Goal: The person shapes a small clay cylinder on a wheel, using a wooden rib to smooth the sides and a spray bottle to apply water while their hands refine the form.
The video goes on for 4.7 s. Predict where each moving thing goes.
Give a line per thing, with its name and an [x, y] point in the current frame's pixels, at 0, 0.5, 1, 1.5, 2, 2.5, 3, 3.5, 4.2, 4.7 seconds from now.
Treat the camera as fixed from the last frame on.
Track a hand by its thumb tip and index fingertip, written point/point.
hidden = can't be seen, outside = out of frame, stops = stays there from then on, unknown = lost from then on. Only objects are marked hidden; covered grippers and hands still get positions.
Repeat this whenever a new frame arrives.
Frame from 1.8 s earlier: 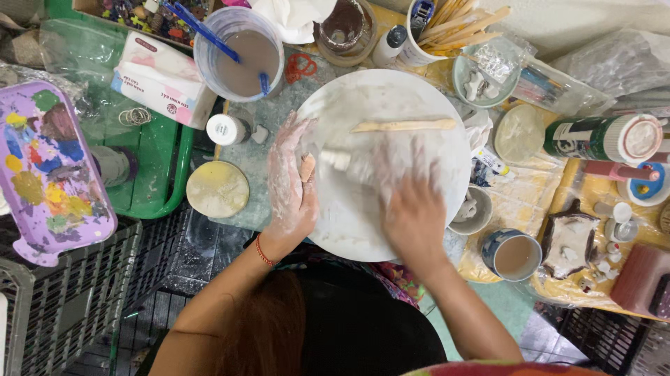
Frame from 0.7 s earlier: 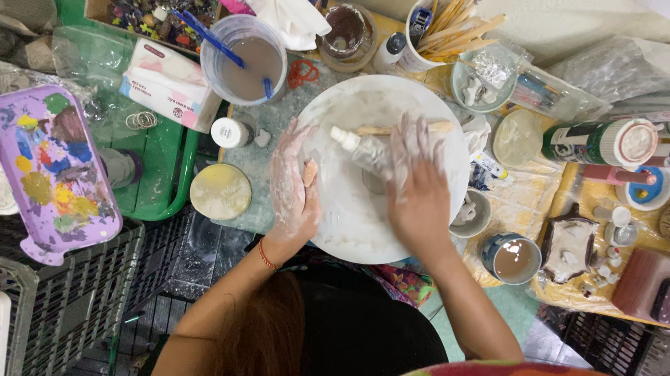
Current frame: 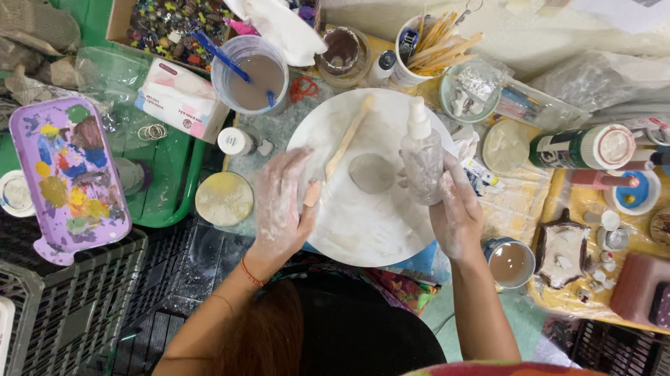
clear spray bottle with white nozzle: [422, 157] [362, 161] [358, 154] [361, 148] [357, 152] [358, 153] [351, 166] [345, 175] [358, 149] [350, 162]
left hand: [317, 184]/[308, 149] [319, 186]/[290, 130] [310, 179]/[288, 134] [307, 185]/[297, 135] stops
right hand: [441, 180]/[430, 148] [372, 182]/[372, 146] [374, 179]/[366, 152] [366, 183]/[378, 137] [367, 187]/[373, 136] [369, 187]/[373, 145] [352, 221]/[361, 170] [355, 231]/[350, 181] [365, 195]/[368, 151] [356, 205]/[352, 163]

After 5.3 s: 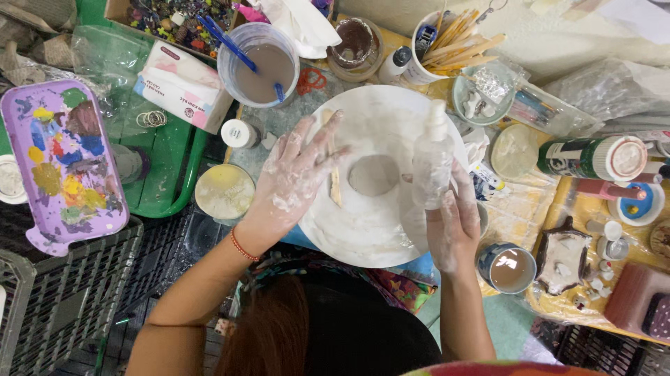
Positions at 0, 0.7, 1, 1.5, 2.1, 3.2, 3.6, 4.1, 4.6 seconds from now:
clear spray bottle with white nozzle: [433, 159] [451, 166] [445, 179] [439, 188] [446, 186] stops
wooden modeling tool: [334, 162] [329, 181] [349, 181] [363, 185] [429, 231] hidden hidden hidden hidden
left hand: [316, 171]/[346, 147] [315, 194]/[313, 178] [339, 199]/[338, 181] [334, 180]/[351, 191] [391, 248]/[402, 212] [504, 274]/[505, 270] [523, 255]/[530, 218] [376, 230]/[405, 204] [340, 186]/[358, 150]
right hand: [441, 194]/[450, 158] [444, 202]/[470, 165] [432, 212]/[450, 167] [422, 208]/[464, 176] [430, 237]/[450, 228] [571, 282]/[591, 292] [554, 276]/[574, 284] [457, 253]/[464, 247] [391, 213]/[393, 205]

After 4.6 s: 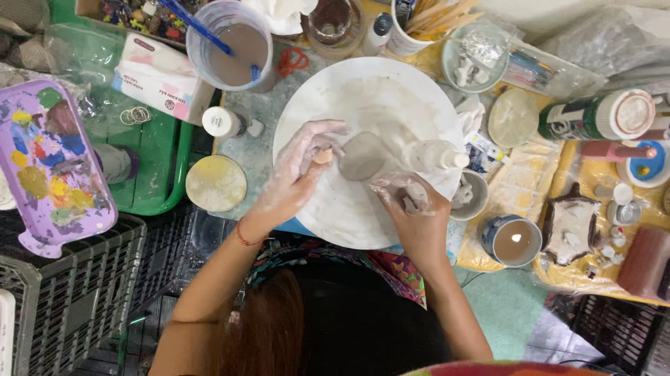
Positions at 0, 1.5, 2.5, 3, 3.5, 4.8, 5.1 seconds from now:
clear spray bottle with white nozzle: [432, 158] [432, 158] [382, 155] [357, 158] [346, 174] [342, 159] [341, 187]
left hand: [324, 165]/[339, 126] [325, 147]/[331, 122] [299, 141]/[303, 114] [277, 143]/[273, 107] [274, 139]/[275, 108] [277, 145]/[276, 113] [274, 148]/[274, 116]
right hand: [380, 190]/[381, 182] [371, 209]/[365, 180] [394, 173]/[408, 138] [358, 195]/[367, 147] [341, 226]/[356, 156] [343, 186]/[349, 126] [339, 233]/[340, 176]

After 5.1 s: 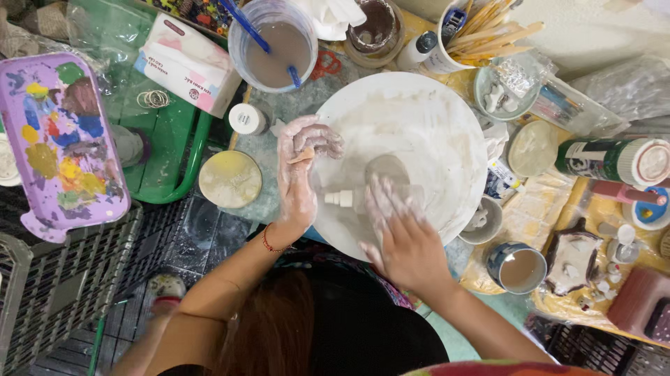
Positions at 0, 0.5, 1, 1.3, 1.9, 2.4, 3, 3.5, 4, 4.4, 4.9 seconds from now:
clear spray bottle with white nozzle: [370, 200] [370, 196] [370, 198] [369, 163] [370, 160] [419, 120] [416, 180] [391, 183] [393, 173] [389, 183] [392, 164]
left hand: [308, 153]/[311, 120] [306, 154]/[311, 121] [298, 160]/[302, 127] [299, 160]/[307, 131] [300, 161]/[313, 134] [302, 184]/[308, 151] [337, 175]/[345, 147] [327, 172]/[333, 135] [328, 170]/[335, 132] [331, 171]/[337, 134] [325, 173]/[339, 133]
right hand: [360, 244]/[371, 188] [354, 240]/[376, 180] [359, 238]/[375, 180] [363, 172]/[383, 115] [369, 156]/[382, 103] [411, 153]/[423, 109] [407, 203]/[431, 165] [401, 198]/[408, 157] [395, 194]/[417, 140] [384, 209]/[415, 148] [402, 174]/[421, 120]

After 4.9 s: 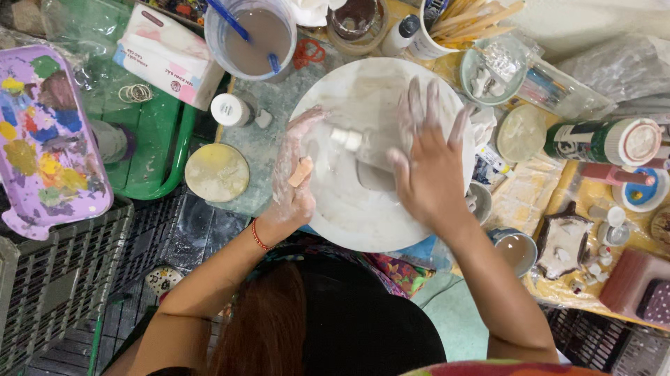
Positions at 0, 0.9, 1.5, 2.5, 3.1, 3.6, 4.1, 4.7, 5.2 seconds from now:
clear spray bottle with white nozzle: [375, 147] [372, 150] [353, 175] [362, 156] [418, 133] [449, 143] [395, 164] [365, 164] [365, 164]
left hand: [306, 158]/[320, 118] [303, 163]/[322, 122] [293, 166]/[315, 121] [294, 165]/[315, 122] [296, 167]/[316, 122] [335, 170]/[341, 133] [315, 154]/[315, 111] [306, 148]/[303, 104] [306, 150]/[305, 106]
right hand: [386, 158]/[403, 103] [371, 174]/[403, 110] [335, 224]/[364, 157] [355, 182]/[387, 118] [410, 161]/[434, 103] [435, 166]/[462, 128] [388, 189]/[405, 149] [363, 197]/[382, 147] [358, 178]/[381, 129]

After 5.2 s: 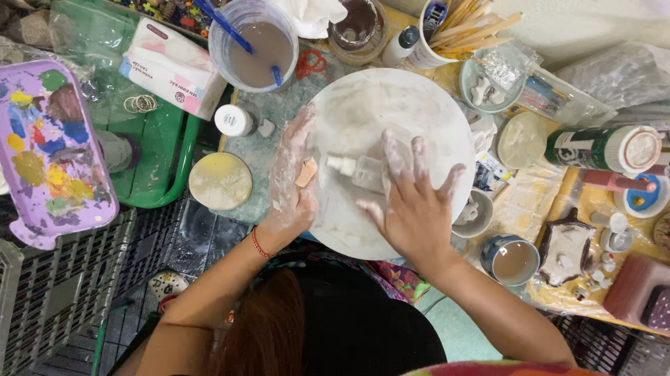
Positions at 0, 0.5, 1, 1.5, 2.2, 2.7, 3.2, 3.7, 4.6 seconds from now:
clear spray bottle with white nozzle: [370, 172] [371, 170] [371, 171] [373, 165] [377, 137] [395, 127] [419, 130] [359, 163] [356, 184]
left hand: [312, 158]/[312, 116] [312, 159]/[311, 115] [312, 160]/[311, 115] [312, 160]/[313, 115] [314, 163]/[318, 118] [328, 173]/[317, 123] [325, 172]/[326, 133] [306, 166]/[293, 111] [306, 166]/[302, 115]
right hand: [362, 187]/[386, 138] [363, 180]/[378, 128] [370, 183]/[385, 126] [377, 160]/[395, 103] [384, 103]/[416, 42] [398, 146]/[414, 112] [418, 163]/[445, 107] [386, 191]/[379, 154] [372, 218]/[367, 187]

